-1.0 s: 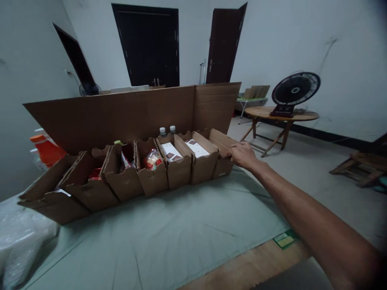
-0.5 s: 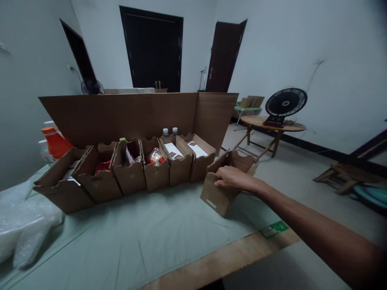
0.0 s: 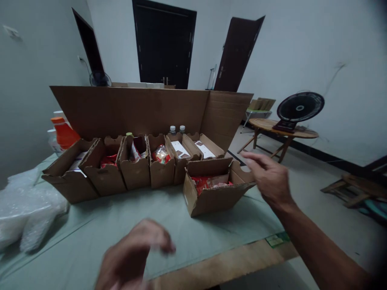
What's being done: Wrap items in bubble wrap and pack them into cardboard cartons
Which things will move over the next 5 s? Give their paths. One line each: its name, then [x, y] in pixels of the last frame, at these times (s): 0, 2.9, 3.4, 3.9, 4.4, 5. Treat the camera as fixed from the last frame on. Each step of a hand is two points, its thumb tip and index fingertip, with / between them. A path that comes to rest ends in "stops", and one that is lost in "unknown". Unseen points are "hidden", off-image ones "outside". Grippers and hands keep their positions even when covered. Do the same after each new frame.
bubble wrap strip: [36, 230] [36, 230] [36, 219] [56, 240] [141, 246] [135, 243]

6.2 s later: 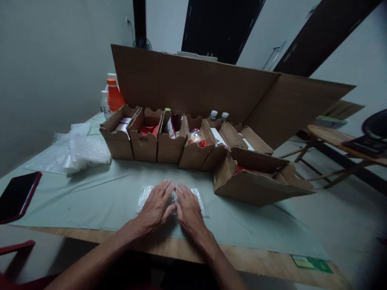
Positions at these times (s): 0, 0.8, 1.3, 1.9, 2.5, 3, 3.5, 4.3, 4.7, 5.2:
bubble wrap strip: [171, 201] [171, 201] [180, 205] [177, 209] [175, 205] [175, 203] [177, 205] [175, 203] [170, 208] [171, 228]
left hand: [168, 202]/[171, 186] [143, 201]/[140, 201] [165, 176]/[170, 164] [158, 242]/[173, 228] [162, 222]/[167, 219] [162, 218]/[165, 205] [164, 216]/[169, 206] [165, 209]/[167, 199] [159, 220]/[158, 209] [171, 241]/[173, 229]
right hand: [181, 203]/[176, 190] [196, 194]/[195, 190] [190, 226]/[191, 204] [187, 226]/[183, 224] [188, 232]/[183, 228] [187, 232]/[175, 222] [188, 224]/[183, 214] [180, 219]/[177, 210] [177, 215]/[174, 209] [178, 234]/[179, 227]

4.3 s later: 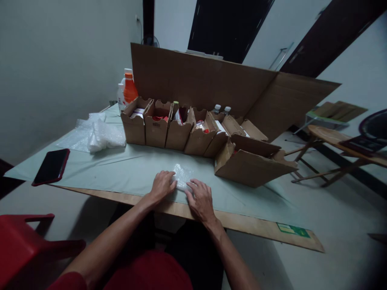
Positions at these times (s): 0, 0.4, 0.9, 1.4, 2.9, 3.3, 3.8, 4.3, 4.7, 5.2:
cardboard carton with red snack packets: [252, 163] [252, 163] [252, 163] [252, 163] [261, 167] [262, 164] [258, 160] [255, 174] [226, 148] [215, 146]
bubble wrap strip: [183, 179] [179, 181] [180, 194] [214, 204] [265, 149] [238, 164] [244, 171] [250, 179] stops
left hand: [174, 183]/[176, 176] [171, 187]/[169, 181] [182, 198]/[182, 193] [221, 213]/[216, 206] [236, 167]/[243, 168] [235, 167]/[243, 168] [228, 166]/[228, 148] [220, 187]/[217, 167] [200, 165]/[192, 148] [189, 168]/[181, 149]
right hand: [187, 190]/[185, 183] [185, 186]/[181, 183] [187, 196]/[186, 193] [217, 199]/[214, 200] [276, 148]/[272, 148] [239, 164]/[237, 167] [302, 173]/[304, 169] [266, 192]/[266, 191] [241, 173]/[242, 172] [231, 174]/[232, 174]

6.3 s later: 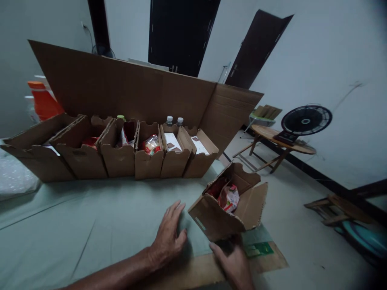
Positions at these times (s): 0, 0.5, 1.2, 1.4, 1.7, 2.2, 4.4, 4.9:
cardboard carton with red snack packets: [230, 205] [232, 175] [215, 151] stops
cardboard carton with white box: [200, 154] [200, 154] [200, 154] [200, 154] [202, 162] [243, 222] [172, 172] [172, 172]
bubble wrap strip: hidden hidden hidden hidden hidden hidden outside [7, 220]
left hand: [181, 235]/[185, 208] [176, 236]/[186, 217] [175, 238]/[187, 223] [176, 238]/[186, 221] [175, 228]/[177, 203] [192, 228]/[187, 196] outside/[11, 185] [39, 263]/[51, 245]
right hand: [215, 239]/[225, 224] [233, 192]/[232, 186] [226, 172]/[229, 169] [206, 162]/[206, 153] [217, 186]/[213, 184] unknown

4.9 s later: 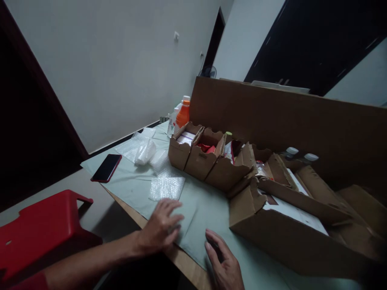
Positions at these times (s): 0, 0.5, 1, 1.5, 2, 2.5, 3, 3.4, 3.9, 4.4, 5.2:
bubble wrap strip: [166, 188] [162, 186] [183, 205] [243, 286] [239, 268] [235, 263] [240, 269] [290, 266] [255, 270] [241, 262] [216, 265]
left hand: [176, 228]/[183, 222] [150, 185]/[154, 176] [165, 191]/[170, 186] [184, 223]/[192, 214] [182, 216]/[190, 202] [211, 257]/[220, 233] [191, 216]/[198, 210] [201, 208]/[207, 214] [208, 255]/[225, 235] [187, 227]/[195, 215] [205, 193]/[209, 192]
right hand: [206, 242]/[203, 232] [169, 196]/[169, 178] [202, 215]/[202, 221] outside outside [220, 258]/[218, 235] outside/[281, 279] outside outside outside outside/[230, 279]

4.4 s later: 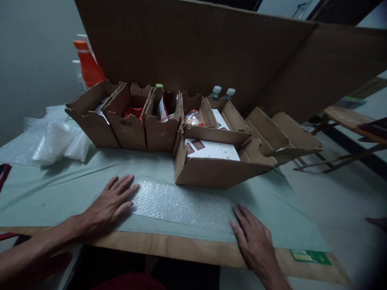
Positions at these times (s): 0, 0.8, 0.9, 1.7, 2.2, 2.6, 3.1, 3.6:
bubble wrap strip: [181, 205] [155, 223] [155, 217] [152, 196] [148, 197] [151, 190] [149, 196] [145, 204]
left hand: [132, 202]/[140, 186] [141, 161]/[147, 157] [152, 158]/[159, 154] [132, 219]/[140, 201] [129, 234]/[139, 217] [134, 212]/[139, 197] [134, 212]/[138, 197] [135, 227]/[142, 213]
right hand: [233, 220]/[230, 207] [172, 258]/[173, 225] [160, 257]/[161, 226] [172, 250]/[170, 225] [156, 230]/[144, 227] [156, 226]/[148, 216] [154, 224]/[149, 211] [150, 227]/[146, 220]

